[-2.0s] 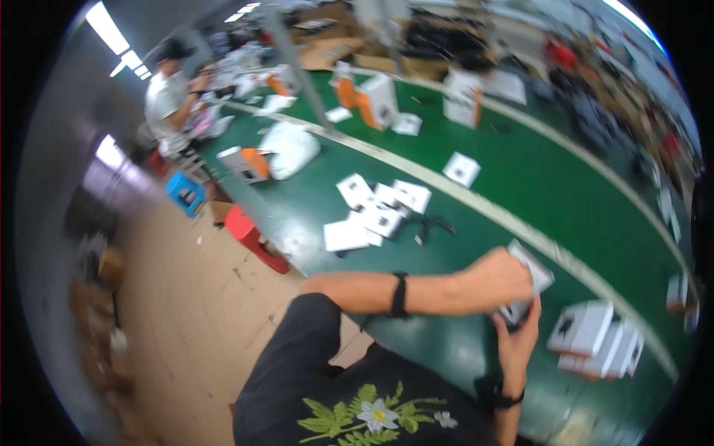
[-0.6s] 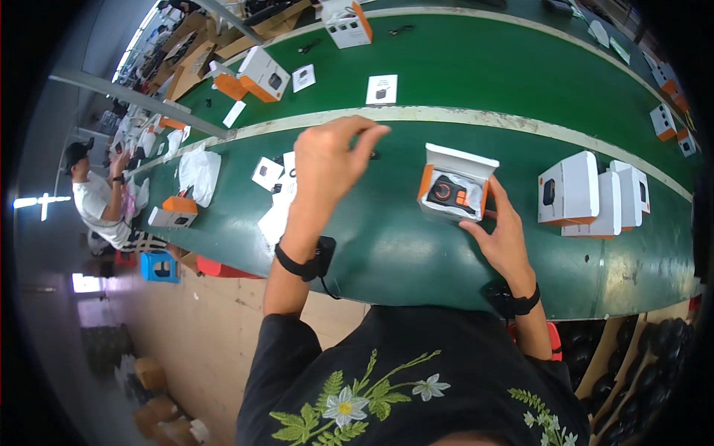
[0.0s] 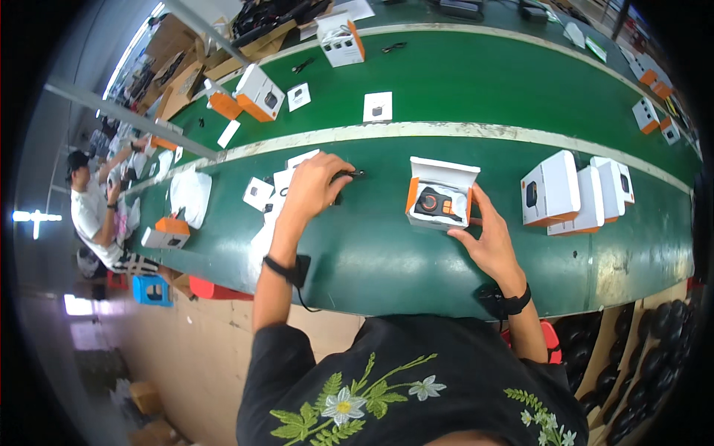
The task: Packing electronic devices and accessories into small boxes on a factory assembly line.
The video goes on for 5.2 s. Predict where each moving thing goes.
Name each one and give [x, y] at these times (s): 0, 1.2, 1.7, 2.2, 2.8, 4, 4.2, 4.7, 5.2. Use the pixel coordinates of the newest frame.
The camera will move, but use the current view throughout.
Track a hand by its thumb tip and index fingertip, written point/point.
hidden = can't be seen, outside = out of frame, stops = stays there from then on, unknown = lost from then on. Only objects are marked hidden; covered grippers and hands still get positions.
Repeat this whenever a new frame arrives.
white and orange product box: [441, 196] [428, 211] [417, 206] [433, 129] [499, 60] stops
white and orange product box: [340, 41] [340, 41] [340, 41] [340, 41] [340, 41] [418, 177] stops
white instruction booklet: [377, 107] [377, 107] [377, 107] [377, 107] [413, 112] [432, 180] [405, 163] [396, 165] [392, 158]
left hand: [353, 183]/[355, 170] [426, 213]/[427, 173] [423, 224]/[441, 206] [420, 155]/[427, 122] [413, 126]/[406, 104] [396, 191]/[388, 181] [383, 188]/[374, 182] [377, 190]/[367, 184] [376, 191]/[369, 183]
right hand: [454, 232]/[473, 179] [456, 230]/[452, 201] [449, 225]/[444, 199] [463, 141]/[470, 108] [393, 43]/[416, 6] [466, 198]/[467, 185] [452, 172]/[442, 159] [432, 167]/[420, 155] [427, 170]/[414, 152]

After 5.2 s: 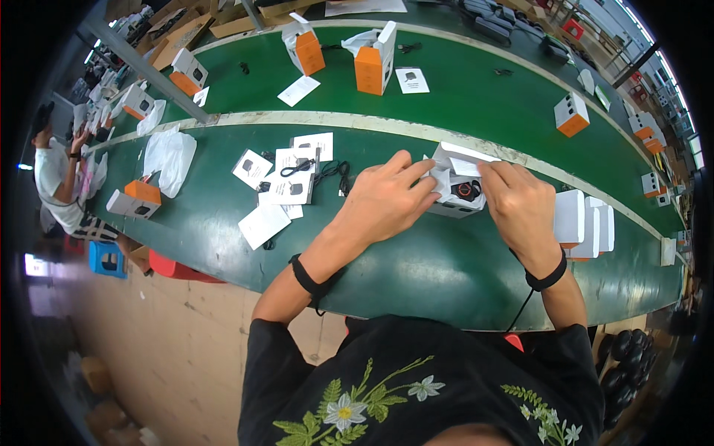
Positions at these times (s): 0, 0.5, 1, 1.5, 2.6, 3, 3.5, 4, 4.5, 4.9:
white and orange product box: [459, 184] [462, 184] [469, 177] [473, 178] [486, 175] [505, 194] [512, 188] [523, 188] [513, 183] [513, 193]
coiled black cable: [503, 72] [503, 72] [503, 72] [503, 72] [519, 151] [521, 182] hidden hidden hidden hidden
left hand: [434, 194]/[430, 185] [434, 187]/[434, 182] [436, 191]/[435, 185] [434, 194]/[435, 188] [446, 191]/[448, 175] [466, 199]/[454, 172] [467, 201]/[448, 163] [473, 204]/[482, 185] [458, 179]/[452, 138] [461, 216]/[477, 193]
right hand: [491, 186]/[486, 167] [475, 186]/[480, 184] [467, 182]/[467, 181] [457, 190]/[461, 188] [531, 88]/[534, 90] [525, 161]/[528, 149] [482, 192]/[476, 177] [489, 217]/[500, 189] [487, 221]/[486, 197] [490, 216]/[505, 194]

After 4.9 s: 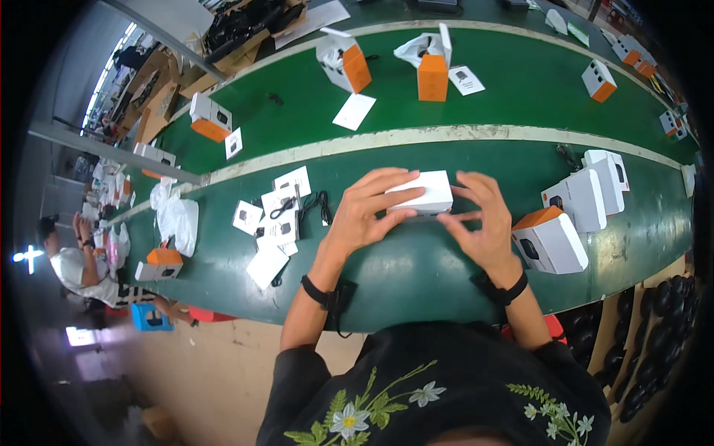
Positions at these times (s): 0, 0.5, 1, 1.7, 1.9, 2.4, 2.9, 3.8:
white and orange product box: [419, 195] [417, 193] [527, 42] [542, 71] stops
white and orange product box: [433, 68] [433, 68] [454, 71] [385, 198] [403, 205] [391, 209] [391, 210] [395, 201]
white instruction booklet: [466, 80] [466, 80] [466, 80] [490, 91] [490, 95] [484, 73] [443, 218] [352, 215]
left hand: [416, 219]/[425, 192] [404, 207]/[422, 186] [474, 102]/[464, 67] [432, 235]/[359, 192] [437, 266]/[360, 211] [409, 217]/[395, 185] [420, 217]/[414, 194] [361, 222]/[368, 205]
right hand: [449, 211]/[456, 183] [437, 215]/[430, 178] [543, 80]/[568, 76] [495, 96]/[511, 90] [500, 95]/[513, 87] [500, 69]/[507, 70] [440, 213]/[453, 200] [419, 197]/[401, 186]

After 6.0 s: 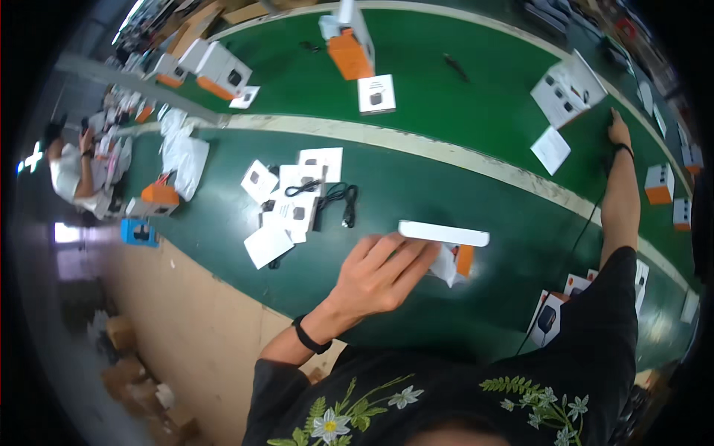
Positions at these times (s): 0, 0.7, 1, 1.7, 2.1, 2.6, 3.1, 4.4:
white and orange product box: [443, 251] [438, 225] [439, 233] [441, 222] [440, 222] [435, 214] [442, 229] [598, 353]
white instruction booklet: [376, 94] [376, 94] [376, 94] [376, 94] [376, 94] [376, 94] [376, 94] [457, 119]
coiled black cable: hidden hidden [451, 254] [446, 227] [454, 225] [446, 221] hidden hidden
left hand: [417, 257]/[436, 239] [411, 246]/[430, 227] [412, 253]/[410, 226] [419, 244]/[436, 231] [421, 243]/[438, 226] [416, 235]/[416, 205] [423, 256]/[446, 225] [457, 133]/[459, 111]

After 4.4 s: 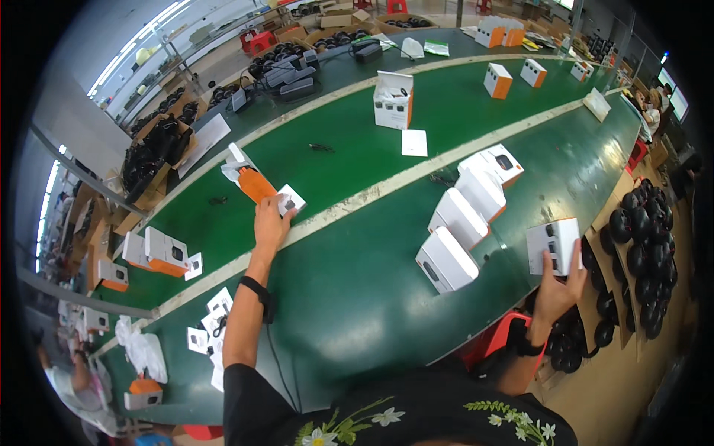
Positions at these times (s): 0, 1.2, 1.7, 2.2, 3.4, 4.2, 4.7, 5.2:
white and orange product box: [554, 246] [537, 221] stops
white and orange product box: [393, 103] [422, 143] [424, 194] [424, 194] [424, 194] [441, 181] [434, 180] [434, 180]
white and orange product box: [250, 177] [250, 177] [250, 177] [275, 154] [418, 241] [425, 226] [416, 225] [416, 225]
white and orange product box: [165, 252] [165, 252] [165, 252] [165, 252] [199, 234] [410, 236] [403, 244] [403, 244]
white instruction booklet: [414, 143] [414, 143] [414, 143] [442, 141] hidden hidden hidden hidden
white instruction booklet: [290, 202] [310, 191] [318, 190] [403, 274] stops
white instruction booklet: [193, 265] [193, 265] [193, 265] [193, 265] [193, 265] [193, 265] [274, 222] [283, 216]
coiled black cable: [320, 147] [320, 147] [320, 147] [320, 147] [374, 121] hidden hidden hidden
coiled black cable: [218, 201] [218, 201] [218, 201] [218, 201] [218, 201] [218, 201] [218, 201] [315, 163]
left hand: [295, 212]/[285, 196] [313, 209]/[296, 181] [321, 206]/[313, 192] [319, 154]/[252, 147] [230, 236]/[182, 245] [408, 274]/[352, 240] [262, 243]/[251, 216] [266, 235]/[257, 223]
right hand: [549, 257]/[579, 239] [444, 153]/[430, 115] [443, 141]/[431, 124] [446, 147]/[444, 139] [366, 120]/[374, 114] [461, 178]/[438, 178] [329, 153]/[314, 145] [316, 165]/[312, 163]

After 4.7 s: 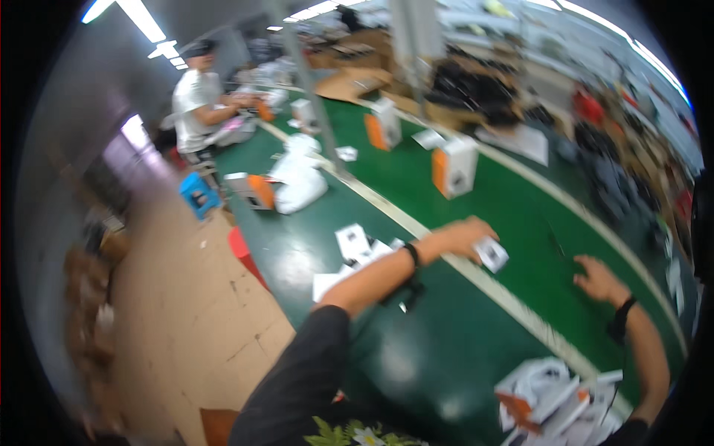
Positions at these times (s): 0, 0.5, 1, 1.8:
white and orange product box: [529, 396] [529, 396] [528, 378] [519, 372]
white instruction booklet: [491, 254] [498, 259] [514, 376] hidden
coiled black cable: [557, 242] [558, 266] [642, 351] hidden
left hand: [482, 265]/[501, 242] [491, 265]/[496, 249] [499, 383]/[500, 369] [483, 418]/[501, 396]
right hand: [581, 284]/[581, 264] [564, 275]/[563, 269] [638, 347]/[633, 341] [592, 385]/[584, 391]

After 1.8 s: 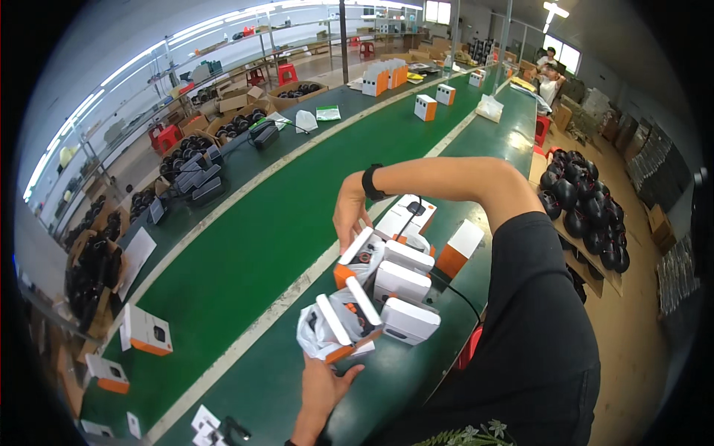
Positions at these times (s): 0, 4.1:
white and orange product box: [359, 261] [349, 296]
white and orange product box: [355, 316] [361, 331]
white and orange product box: [325, 330] [342, 356]
white and orange product box: [147, 331] [228, 416]
left hand: [363, 369]/[342, 354] [273, 405]/[237, 413]
right hand: [341, 259]/[353, 258] [521, 367]/[497, 367]

